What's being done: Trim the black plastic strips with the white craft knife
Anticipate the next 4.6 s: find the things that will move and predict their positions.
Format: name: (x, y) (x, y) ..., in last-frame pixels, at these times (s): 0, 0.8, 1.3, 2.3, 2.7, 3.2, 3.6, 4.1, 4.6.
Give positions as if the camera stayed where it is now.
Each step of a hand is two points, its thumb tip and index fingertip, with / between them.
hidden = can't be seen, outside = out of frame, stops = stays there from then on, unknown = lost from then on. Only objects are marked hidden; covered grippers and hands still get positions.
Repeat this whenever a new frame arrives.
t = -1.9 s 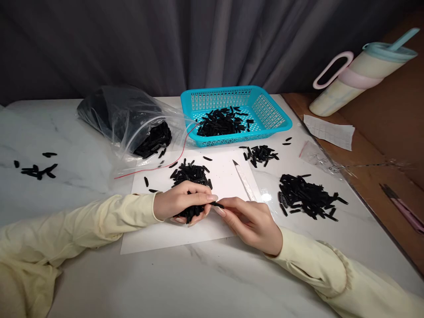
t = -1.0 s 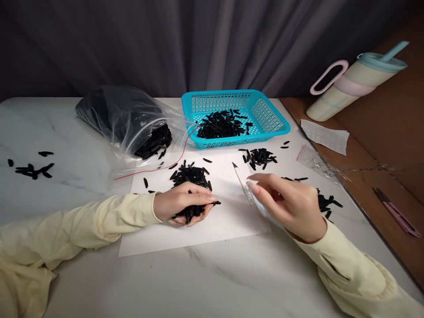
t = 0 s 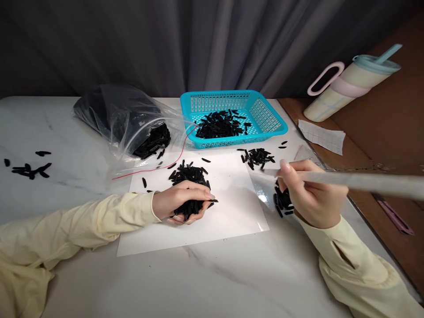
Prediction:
white craft knife: (338, 179) (304, 198) (308, 182) (306, 181) (298, 228) (293, 162) (297, 164) (302, 189) (300, 169)
black plastic strip: (213, 201) (213, 199) (211, 190) stops
left hand: (214, 195)/(203, 209) (216, 194)/(204, 209) (213, 186)/(204, 203) stops
right hand: (276, 167)/(277, 183) (242, 197)/(241, 203) (228, 193)/(233, 199) (222, 190)/(231, 199) (224, 194)/(223, 203) (224, 186)/(235, 194) (225, 188)/(234, 195) (221, 190)/(231, 201) (225, 189)/(234, 197)

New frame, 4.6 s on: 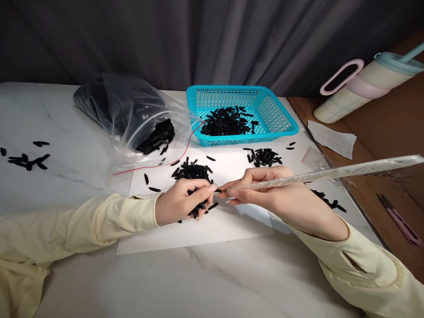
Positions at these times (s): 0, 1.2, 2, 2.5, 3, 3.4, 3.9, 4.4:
white craft knife: (321, 175) (293, 251) (325, 216) (323, 175) (332, 178) (237, 218) (238, 225) (238, 225)
handful of black plastic strips: (197, 207) (197, 203) (197, 202) (195, 204) (200, 190) (210, 191) (225, 192) (222, 191)
black plastic strip: (217, 190) (217, 185) (217, 184) (218, 188) (222, 176) hidden hidden hidden
left hand: (218, 186)/(206, 206) (218, 182)/(206, 201) (216, 182)/(206, 199) (218, 184)/(207, 202) (226, 171)/(213, 189) (239, 116)/(229, 130) (250, 164)/(243, 185) (230, 110)/(230, 123)
right hand: (233, 192)/(243, 201) (230, 197)/(220, 197) (231, 187)/(235, 199) (231, 188)/(241, 197) (242, 183)/(240, 187) (249, 187)/(231, 174) (227, 204)/(235, 203) (232, 192)/(240, 201)

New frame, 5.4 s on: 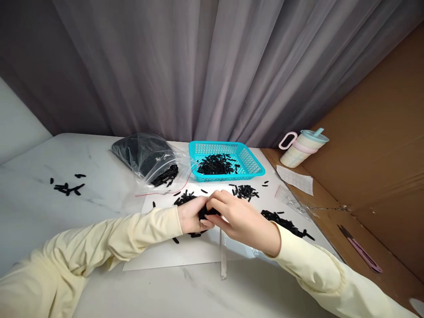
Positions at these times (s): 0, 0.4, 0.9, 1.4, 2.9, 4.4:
handful of black plastic strips: (207, 212) (204, 204) (186, 217) (188, 225) stops
left hand: (219, 205)/(214, 204) (215, 198)/(215, 195) (204, 206)/(197, 216) (205, 225)/(202, 232) (203, 220)/(200, 227) (203, 223)/(206, 228)
right hand: (209, 215)/(211, 215) (209, 195)/(213, 200) (214, 221)/(211, 221) (208, 221)/(209, 226) (210, 228)/(203, 212) (210, 226)/(213, 230)

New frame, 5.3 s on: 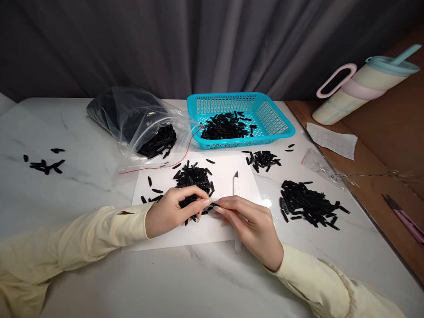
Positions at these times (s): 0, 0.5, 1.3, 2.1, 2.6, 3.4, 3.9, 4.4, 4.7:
white craft knife: (237, 212) (237, 212) (237, 212) (237, 212) (240, 217) (327, 162) (278, 172) (278, 172) (301, 190)
handful of black plastic strips: (189, 205) (192, 215) (190, 220) stops
left hand: (209, 200)/(207, 206) (212, 199)/(206, 219) (212, 194)/(203, 221) stops
right hand: (222, 208)/(214, 210) (223, 208)/(212, 211) (221, 211)/(212, 213) (223, 209)/(212, 209) (239, 191)/(234, 174) (256, 168)/(263, 191) (236, 192)/(240, 197) (240, 195)/(246, 198) (239, 207)/(238, 208)

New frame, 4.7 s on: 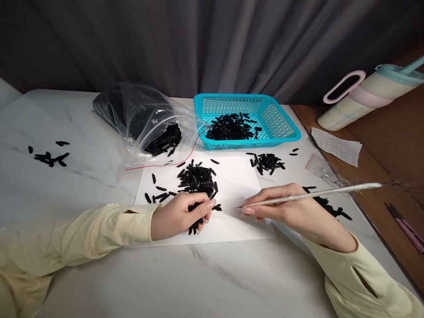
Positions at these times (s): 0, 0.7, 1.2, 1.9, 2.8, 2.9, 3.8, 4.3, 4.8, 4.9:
white craft knife: (308, 195) (307, 212) (307, 212) (296, 204) (300, 217) (304, 224) (294, 209) (280, 199) (298, 186) (294, 198)
black plastic strip: (216, 208) (217, 208) (218, 208) (216, 207) (214, 207) (214, 208) (215, 207) (216, 207) (217, 198) (213, 202)
left hand: (217, 202)/(205, 221) (215, 203)/(207, 219) (215, 202)/(208, 219) (214, 198)/(208, 218) (213, 196)/(205, 220) (213, 196)/(205, 220) (214, 196)/(204, 220) (214, 195)/(204, 222) (211, 189)/(204, 214) (208, 188)/(203, 213)
right hand: (244, 208)/(243, 210) (229, 211)/(229, 216) (229, 212)/(228, 216) (229, 207)/(233, 218) (225, 215)/(228, 222) (225, 215)/(227, 222) (225, 210)/(230, 218) (227, 206)/(231, 213) (232, 194)/(238, 203) (225, 203)/(230, 212)

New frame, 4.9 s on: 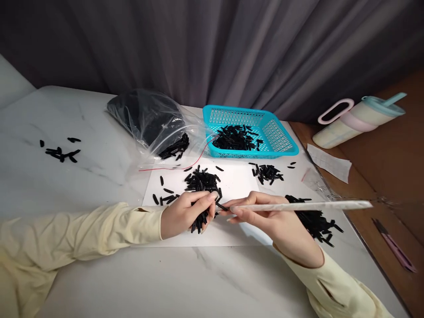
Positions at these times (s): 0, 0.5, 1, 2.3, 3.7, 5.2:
white craft knife: (297, 207) (269, 260) (291, 208) (313, 228) (298, 205) (297, 207)
black plastic strip: (222, 207) (223, 205) (220, 207) (223, 210) (221, 212) (223, 221)
left hand: (217, 193)/(210, 217) (220, 199)/(213, 220) (221, 210)/(215, 227) (220, 214)/(215, 223) (220, 215)/(222, 228) (221, 224)/(223, 233)
right hand: (234, 208)/(238, 217) (236, 223)/(227, 226) (236, 208)/(244, 220) (233, 215)/(237, 226) (239, 212)/(244, 221) (238, 221)/(241, 225)

